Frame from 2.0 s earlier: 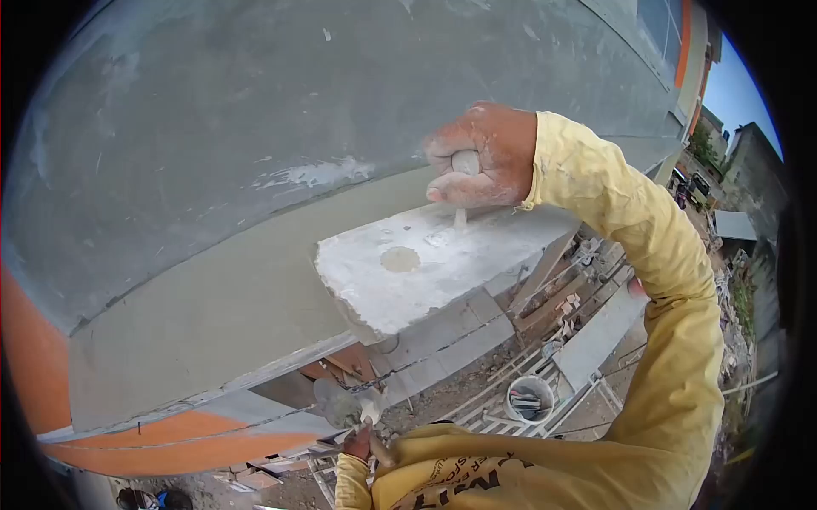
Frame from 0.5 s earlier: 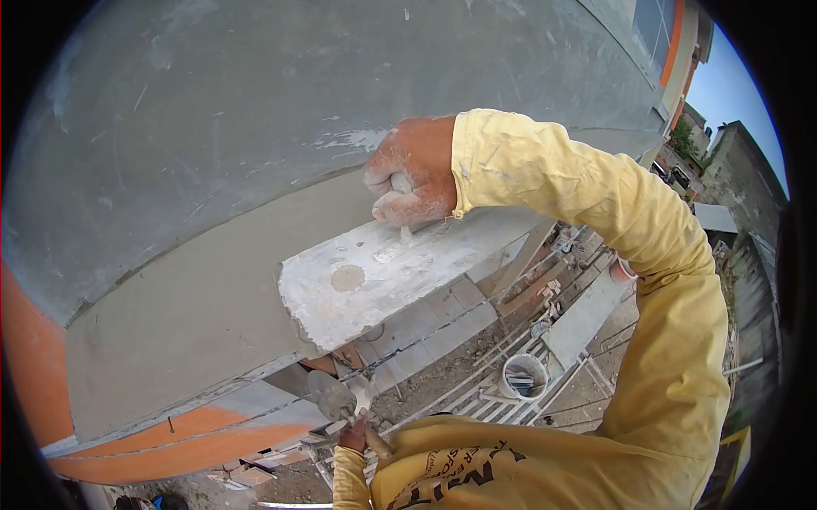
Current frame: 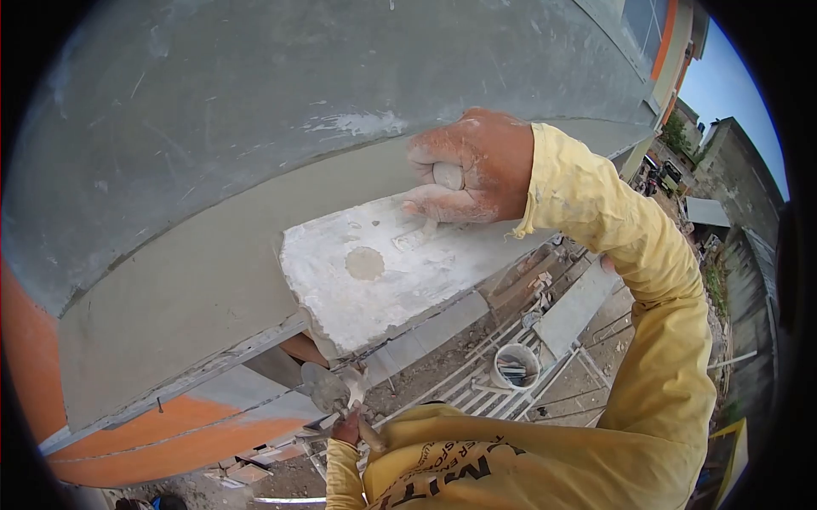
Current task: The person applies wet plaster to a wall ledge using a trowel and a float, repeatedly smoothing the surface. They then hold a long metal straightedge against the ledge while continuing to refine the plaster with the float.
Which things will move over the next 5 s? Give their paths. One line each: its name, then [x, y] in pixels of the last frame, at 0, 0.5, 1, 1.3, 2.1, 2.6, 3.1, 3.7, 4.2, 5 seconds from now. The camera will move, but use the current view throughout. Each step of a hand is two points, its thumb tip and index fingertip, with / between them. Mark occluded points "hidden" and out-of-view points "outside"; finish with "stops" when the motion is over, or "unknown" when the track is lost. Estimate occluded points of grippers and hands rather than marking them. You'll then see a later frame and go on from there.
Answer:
rectangular steel plastering float: [415, 261] [497, 241] [472, 225] [325, 302] [310, 405] [270, 367] [460, 266] [587, 202] [603, 282] [577, 280]
pointed trowel with wooden handle: [338, 402] [341, 401] [346, 393] [343, 388] [367, 429] [337, 391] [350, 374] [365, 369] [407, 348] [559, 290]
left hand: [359, 420]/[358, 404] [360, 421]/[360, 405] [362, 401]/[361, 405] [360, 400]/[364, 400] [356, 420]/[353, 404] [363, 414]/[364, 398] [371, 400]/[375, 384] [378, 374]/[379, 379] [411, 377]/[399, 366] [546, 294]/[551, 305]
right hand: [422, 217]/[445, 193] [504, 220]/[537, 202] [438, 179]/[492, 187] [235, 259]/[348, 253] [312, 383]/[323, 324] [233, 314]/[234, 274] [460, 216]/[465, 194] [581, 172]/[587, 163] [623, 275]/[612, 281] [587, 279]/[580, 284]

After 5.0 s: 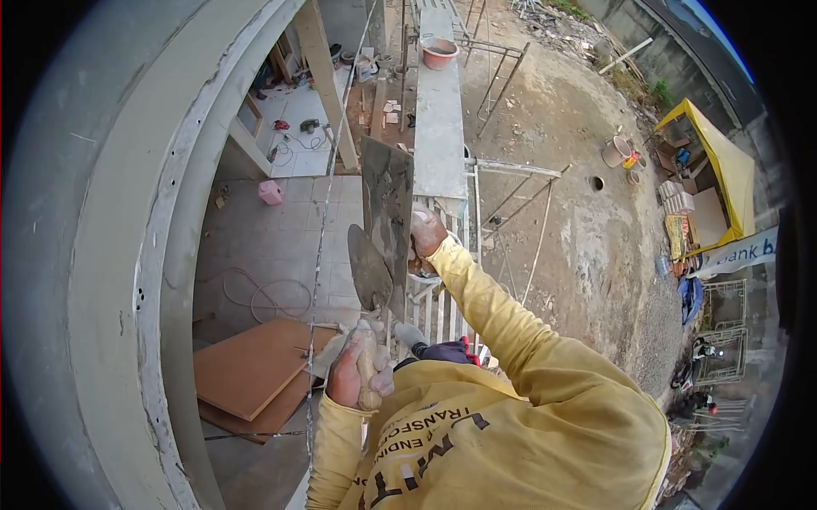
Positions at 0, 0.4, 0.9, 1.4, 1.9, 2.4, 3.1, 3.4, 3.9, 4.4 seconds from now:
rectangular steel plastering float: [388, 223] [402, 226] [427, 282] [427, 265] [313, 321] [112, 351] [218, 101] [132, 67] [100, 224] [111, 221]
pointed trowel with wooden handle: [369, 296] [342, 260] [366, 271] [268, 308] [293, 390] [301, 420] [299, 381] [285, 356] [297, 346] [292, 335]
left hand: [354, 337]/[376, 328] [335, 319]/[350, 305] [362, 345]/[382, 326] [332, 391]/[301, 363] [355, 442]/[318, 426] [350, 449]/[323, 439] [343, 409]/[316, 404] [342, 392]/[318, 388] [355, 366]/[331, 369] [355, 355]/[334, 358]
right hand: [402, 210]/[399, 221] [403, 212]/[393, 218] [421, 258]/[423, 253] [430, 327]/[441, 298] [356, 400]/[363, 355] [45, 347]/[72, 288] [163, 89]/[195, 52] [148, 14]/[126, 8] [72, 192]/[57, 190] [80, 185]/[70, 199]

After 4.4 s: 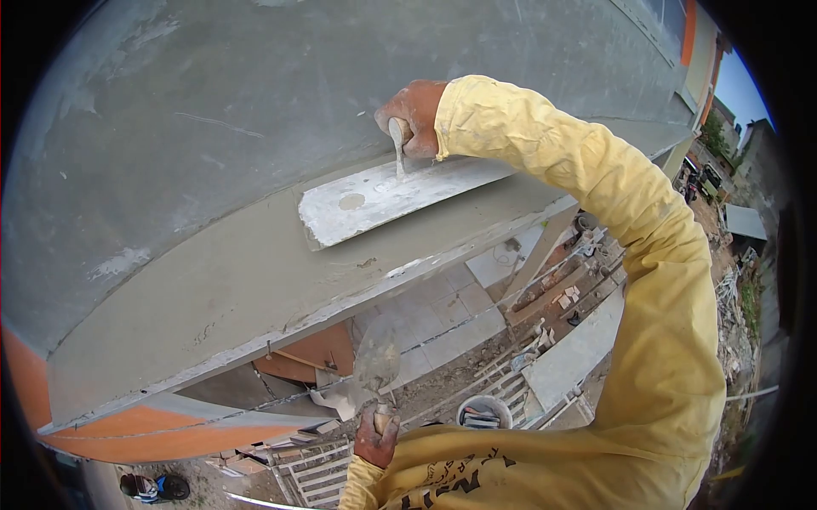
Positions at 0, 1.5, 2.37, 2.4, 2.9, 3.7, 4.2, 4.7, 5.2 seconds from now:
rectangular steel plastering float: [406, 195] [341, 201] [414, 264] [398, 258] [300, 218] [183, 267] [203, 345] [178, 276] [191, 350]
pointed trowel with wooden handle: [378, 367] [351, 372] [348, 370] [346, 370] [333, 380] [323, 395] [309, 391] [308, 398] [302, 391]
left hand: [393, 422]/[379, 407] [371, 425]/[357, 410] [365, 425]/[350, 410] [365, 425]/[350, 410] [356, 433]/[343, 420] [342, 443]/[327, 426] [326, 441]/[314, 423] [321, 447]/[309, 427] [315, 442]/[306, 423]
right hand: [417, 151]/[397, 141] [356, 152]/[354, 136] [412, 207]/[410, 182] [398, 198]/[397, 173] [302, 173]/[295, 166] [173, 232]/[172, 220] [189, 293]/[182, 275] [167, 235]/[165, 223] [177, 294]/[171, 283]

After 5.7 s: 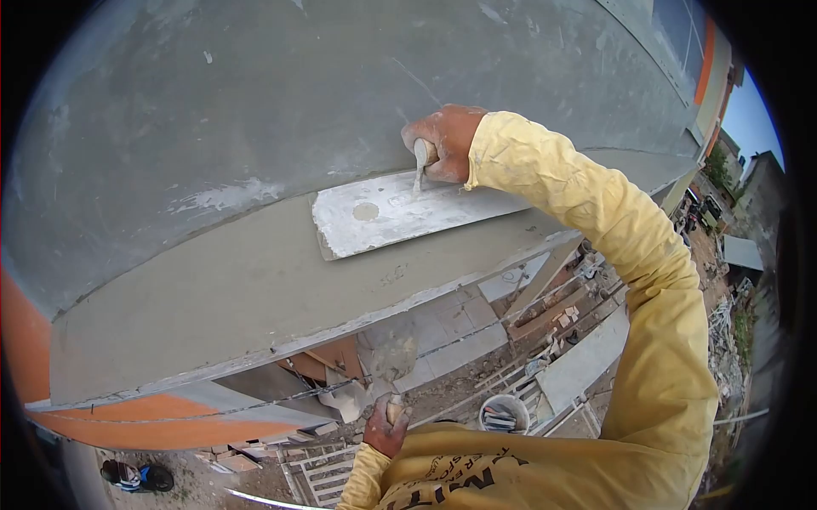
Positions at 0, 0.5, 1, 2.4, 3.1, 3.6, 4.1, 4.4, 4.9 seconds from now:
rectangular steel plastering float: [419, 208] [403, 198] [392, 308] [253, 268] [270, 238] [259, 389] [154, 295] [164, 361] [142, 288]
pointed trowel with wooden handle: [394, 365] [400, 364] [384, 385] [345, 384] [335, 398] [339, 429] [317, 396] [306, 392] [298, 403]
left hand: [407, 414]/[391, 396] [414, 413]/[397, 397] [403, 418]/[386, 401] [365, 437]/[351, 421] [353, 445]/[339, 428] [351, 444]/[334, 424] [341, 449]/[327, 433] [331, 446]/[318, 431] [325, 453]/[310, 438]
right hand: [435, 170]/[429, 158] [411, 157]/[409, 145] [388, 234]/[376, 214] [250, 230]/[241, 215] [270, 199]/[267, 180] [228, 315]/[224, 286] [138, 269]/[137, 253] [140, 320]/[139, 301] [126, 271]/[124, 247]

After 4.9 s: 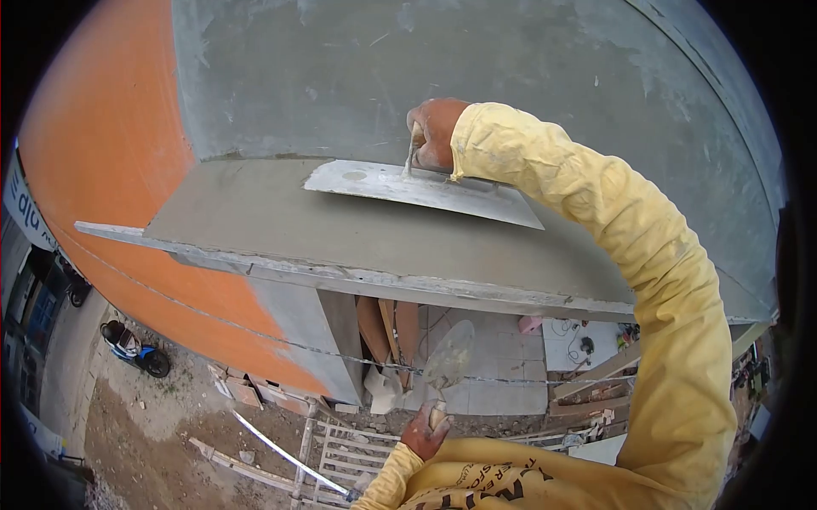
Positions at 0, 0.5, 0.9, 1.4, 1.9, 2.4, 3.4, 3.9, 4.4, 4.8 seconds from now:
rectangular steel plastering float: [424, 190] [446, 278] [559, 205] [572, 264] [644, 227] [624, 240] [603, 232] [639, 266] [325, 151] [245, 166]
pointed trowel with wooden handle: [446, 367] [456, 361] [474, 366] [496, 369] [513, 375] [520, 376] [511, 384] [503, 381] [398, 374] [336, 368]
left hand: [448, 421]/[435, 403] [456, 418]/[442, 399] [479, 421]/[461, 402] [499, 422]/[486, 405] [520, 425]/[508, 413] [530, 422]/[517, 411] [525, 429]/[510, 419] [509, 427]/[491, 412] [415, 424]/[397, 409] [355, 416]/[340, 404]
right hand: [423, 165]/[422, 144] [455, 238]/[441, 220] [563, 181]/[564, 162] [587, 233]/[579, 223] [651, 214]/[652, 200] [631, 224]/[624, 210] [611, 218]/[599, 199] [646, 255]/[638, 235] [314, 132]/[322, 118] [228, 153]/[234, 140]

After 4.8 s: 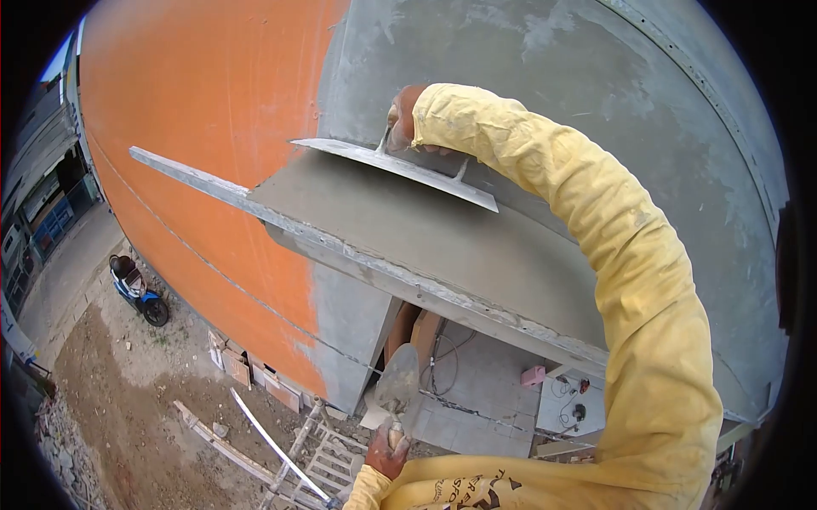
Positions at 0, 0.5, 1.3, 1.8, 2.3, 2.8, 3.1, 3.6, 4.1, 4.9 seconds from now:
rectangular steel plastering float: [402, 168] [400, 198] [532, 237] [505, 229] [500, 357] [445, 193] [424, 207] [460, 214] [388, 167] [342, 242]
pointed trowel with wooden handle: [397, 389] [405, 383] [428, 385] [425, 390] [416, 428] [410, 390] [404, 384] [417, 385] [387, 383] [405, 390]
left hand: [406, 439]/[390, 424] [407, 434]/[394, 419] [423, 439]/[413, 422] [420, 440]/[410, 424] [425, 442]/[415, 423] [407, 443]/[396, 428] [401, 439]/[390, 419] [411, 438]/[401, 422] [389, 437]/[377, 420] [406, 440]/[394, 425]
right hand: [393, 147]/[392, 133] [406, 171]/[400, 154] [551, 220]/[564, 205] [516, 208]/[517, 192] [535, 303]/[533, 277] [442, 171]/[449, 150] [425, 187]/[426, 166] [467, 197]/[472, 177] [380, 151]/[386, 138] [351, 212]/[348, 186]

